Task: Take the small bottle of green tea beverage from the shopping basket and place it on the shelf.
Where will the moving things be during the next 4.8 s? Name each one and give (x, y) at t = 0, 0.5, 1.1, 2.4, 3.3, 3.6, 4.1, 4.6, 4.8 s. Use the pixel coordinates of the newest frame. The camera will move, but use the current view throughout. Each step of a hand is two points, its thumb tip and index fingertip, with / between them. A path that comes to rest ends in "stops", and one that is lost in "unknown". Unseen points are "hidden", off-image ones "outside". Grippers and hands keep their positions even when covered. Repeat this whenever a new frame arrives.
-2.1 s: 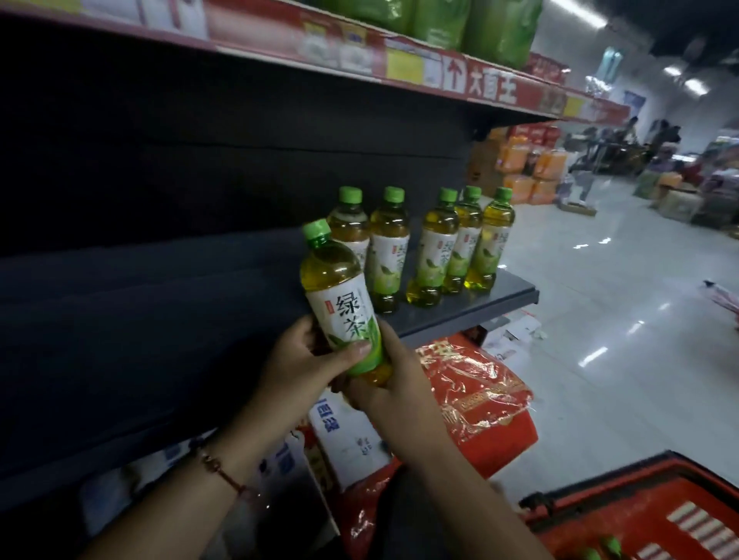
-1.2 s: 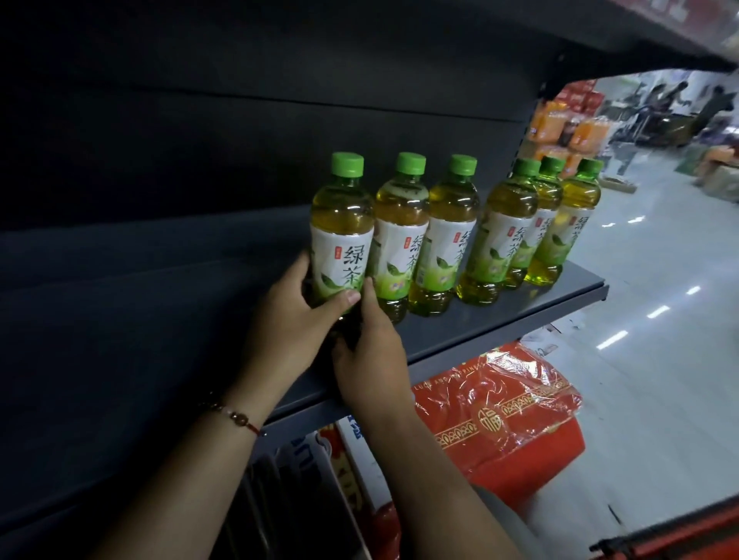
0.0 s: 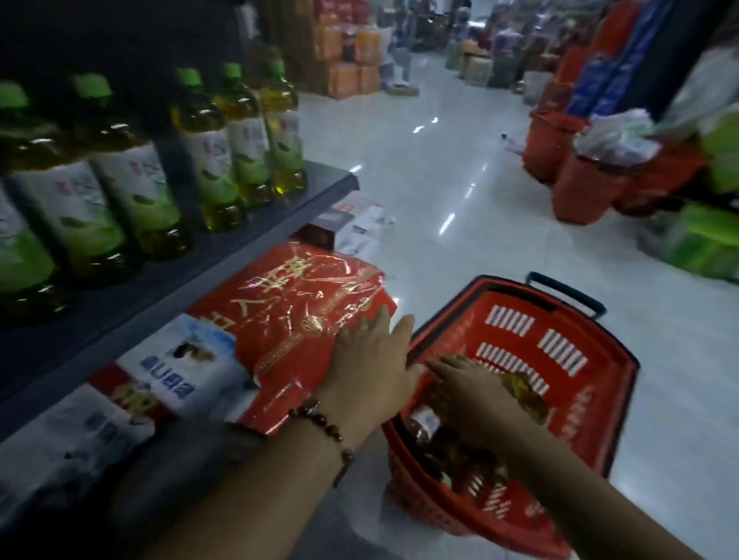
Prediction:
small green tea bottle: hidden hidden (465, 447) (218, 300) outside outside outside stops
left hand: (426, 357)/(412, 305) (429, 411)/(422, 364) (427, 420)/(425, 369) (271, 334)/(244, 275) outside outside outside (420, 361)/(404, 298) (460, 398)/(448, 343)
right hand: (428, 397)/(421, 353) (435, 475)/(438, 474) (449, 400)/(461, 394) (250, 390)/(252, 317) outside outside outside (434, 371)/(433, 313) (473, 407)/(474, 360)

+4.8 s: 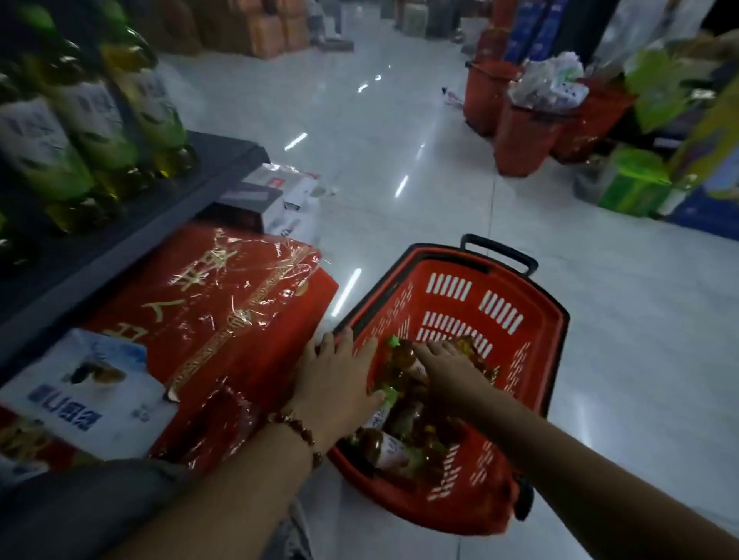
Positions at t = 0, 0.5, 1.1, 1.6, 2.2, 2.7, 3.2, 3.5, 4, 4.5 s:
small green tea bottle: hidden hidden (394, 368) (328, 305) outside outside outside outside outside outside
left hand: (389, 386)/(375, 328) (375, 405)/(369, 347) (385, 389)/(369, 329) (366, 347)/(355, 304) outside outside unknown
right hand: (411, 387)/(410, 337) (358, 450)/(364, 425) (384, 348)/(396, 326) (364, 286)/(349, 272) outside outside outside outside outside (294, 336)/(289, 268)

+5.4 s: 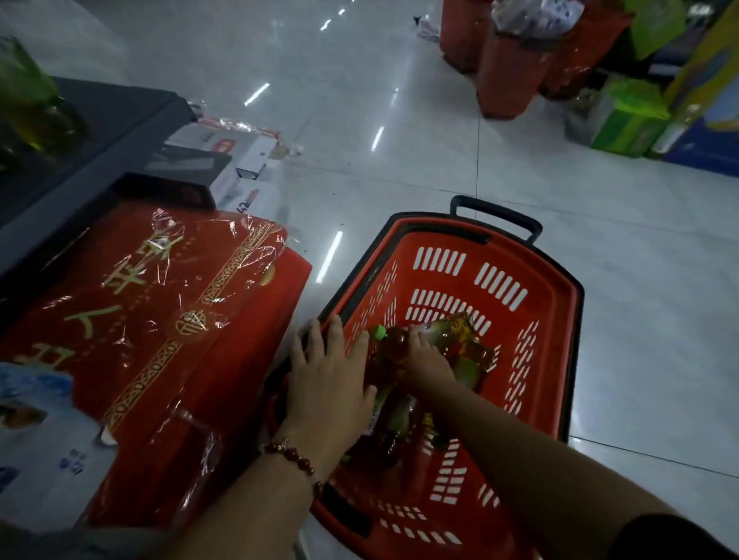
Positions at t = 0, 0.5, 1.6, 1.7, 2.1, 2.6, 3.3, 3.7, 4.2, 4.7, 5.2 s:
small green tea bottle: (404, 349) (405, 348) (155, 465) (6, 527) hidden hidden hidden hidden hidden hidden hidden
left hand: (380, 377)/(365, 316) (381, 372)/(364, 316) (236, 480)/(210, 414) outside/(86, 453) unknown
right hand: (395, 375)/(413, 323) (406, 342)/(413, 329) outside/(221, 451) outside/(104, 520) unknown

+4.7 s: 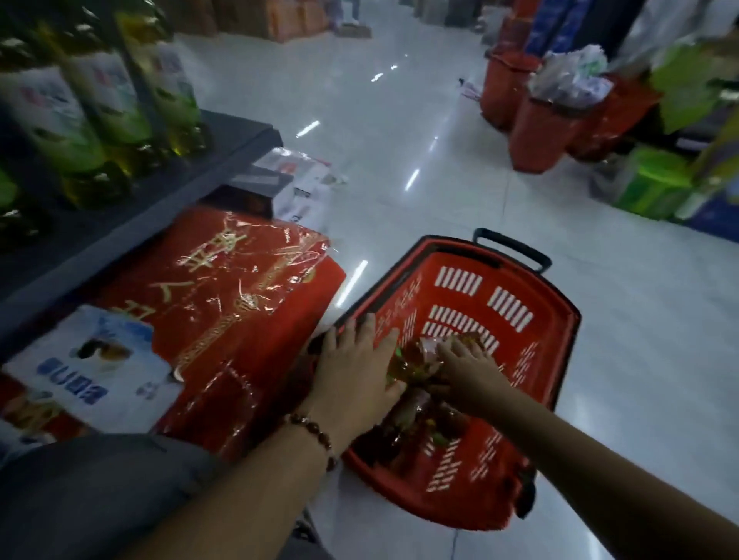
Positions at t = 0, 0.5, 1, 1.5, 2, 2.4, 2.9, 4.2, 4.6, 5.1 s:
small green tea bottle: hidden hidden hidden (404, 362) (344, 337) (192, 333) outside hidden hidden hidden
left hand: (407, 377)/(394, 317) (400, 380)/(394, 334) (400, 380)/(396, 334) (397, 379)/(383, 320) (382, 387)/(356, 321) (241, 366)/(229, 326) outside unknown
right hand: (425, 383)/(438, 335) (418, 426)/(424, 392) (431, 417)/(432, 393) (424, 333)/(417, 334) (364, 299)/(359, 274) (214, 436)/(239, 311) outside unknown

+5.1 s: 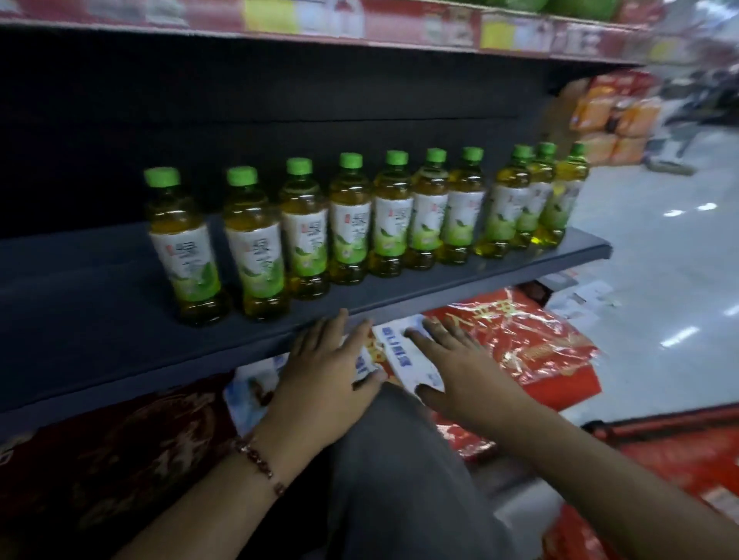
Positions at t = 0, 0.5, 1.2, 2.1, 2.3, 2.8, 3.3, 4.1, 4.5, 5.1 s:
small green tea bottle: hidden hidden hidden (684, 541) outside (681, 408) (489, 325) (47, 299) (57, 274) (80, 268)
left hand: (386, 364)/(369, 306) (686, 475)/(680, 412) (648, 496)/(656, 444) (649, 493)/(655, 443) (662, 482)/(657, 434) (709, 438)/(638, 369) (500, 358)/(461, 286) (142, 343)/outside (127, 313)/(5, 238) (121, 327)/(106, 298)
right hand: (411, 381)/(406, 319) (686, 499)/(709, 448) (622, 543)/(623, 495) (682, 552)/outside outside (665, 457)/(668, 453) (494, 389)/(492, 354) (106, 391)/(118, 316) (110, 348)/(103, 292) (179, 364)/(168, 298)

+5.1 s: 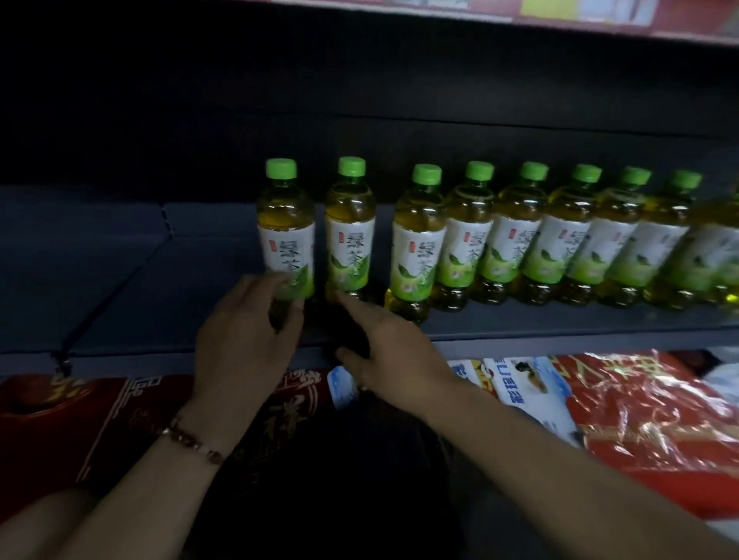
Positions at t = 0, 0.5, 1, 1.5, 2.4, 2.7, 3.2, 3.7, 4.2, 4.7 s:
small green tea bottle: outside outside outside outside outside outside outside (498, 343) (246, 304) (204, 239)
left hand: (301, 302)/(290, 271) (708, 495)/(689, 407) outside outside outside outside outside (547, 412)/(490, 326) (283, 356)/(236, 282) (229, 281)/(188, 218)
right hand: (337, 349)/(337, 282) (709, 517)/(717, 436) outside outside outside outside outside (505, 446)/(512, 384) (280, 385)/(286, 315) (202, 339)/(214, 264)

